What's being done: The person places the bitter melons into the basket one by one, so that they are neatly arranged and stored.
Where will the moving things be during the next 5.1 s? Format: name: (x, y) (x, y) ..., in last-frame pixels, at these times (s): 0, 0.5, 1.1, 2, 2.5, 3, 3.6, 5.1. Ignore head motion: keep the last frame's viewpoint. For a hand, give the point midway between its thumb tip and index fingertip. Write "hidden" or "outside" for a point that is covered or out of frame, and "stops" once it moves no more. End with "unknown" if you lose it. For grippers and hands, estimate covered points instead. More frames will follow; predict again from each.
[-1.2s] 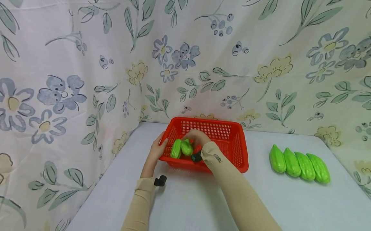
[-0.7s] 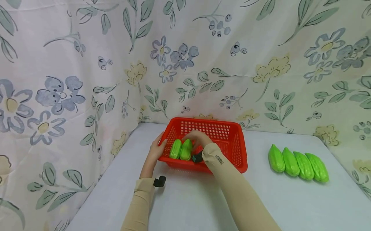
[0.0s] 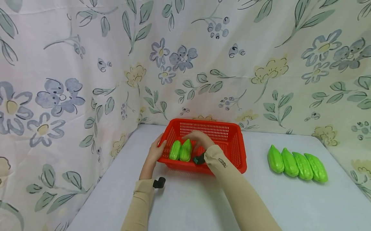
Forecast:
right hand: (184, 139) (187, 131) (191, 126) (212, 122) (225, 120) (234, 121) (245, 122) (273, 136)

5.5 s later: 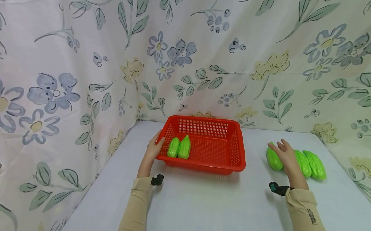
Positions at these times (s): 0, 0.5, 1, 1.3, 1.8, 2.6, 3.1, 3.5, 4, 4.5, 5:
green bitter melon: (274, 158) (273, 157) (273, 156) (272, 156) (268, 155) (268, 150) (268, 144) (267, 141) (262, 134) (254, 129) (246, 126)

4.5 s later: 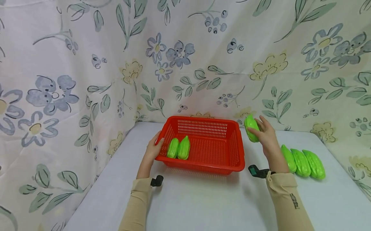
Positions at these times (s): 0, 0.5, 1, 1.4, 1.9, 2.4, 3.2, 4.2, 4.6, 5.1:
green bitter melon: (252, 128) (244, 125) (233, 124) (226, 123) (218, 123) (211, 123) (202, 126) (197, 136) (196, 140) (196, 142)
right hand: (256, 121) (247, 118) (236, 116) (228, 116) (220, 115) (212, 115) (202, 119) (194, 130) (192, 135) (192, 138)

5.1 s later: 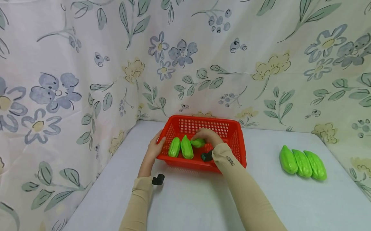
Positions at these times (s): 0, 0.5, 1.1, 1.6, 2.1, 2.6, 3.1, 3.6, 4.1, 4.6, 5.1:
green bitter melon: (198, 142) (197, 148) stops
right hand: (194, 137) (194, 136) (192, 141) (193, 143) (196, 134) (196, 127) (200, 122) (207, 121) (218, 120) (234, 118) (256, 121)

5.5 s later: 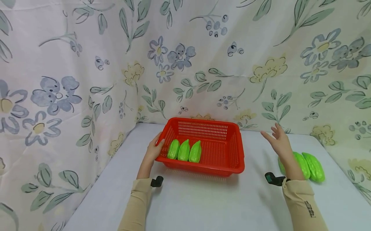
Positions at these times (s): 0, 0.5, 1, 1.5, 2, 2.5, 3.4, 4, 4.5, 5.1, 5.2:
green bitter melon: (282, 164) (282, 164) (282, 164) (282, 164) (282, 160) (281, 159) (278, 158) (277, 152) (273, 144) (265, 137) (262, 136)
right hand: (271, 127) (290, 135) (293, 141) (291, 145) (286, 146) (284, 147) (283, 151) (281, 145) (277, 137) (268, 129) (265, 128)

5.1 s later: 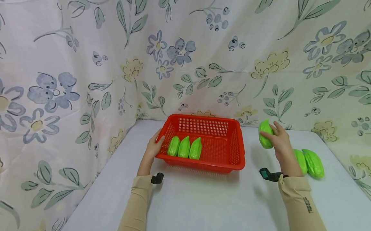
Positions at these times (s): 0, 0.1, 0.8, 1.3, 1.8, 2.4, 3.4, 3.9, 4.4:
green bitter melon: (266, 134) (263, 133) (243, 126) (233, 123) (221, 121) (212, 123) (207, 132) (207, 136) (207, 141)
right hand: (269, 126) (267, 125) (246, 118) (235, 114) (222, 113) (212, 116) (204, 126) (200, 134) (200, 140)

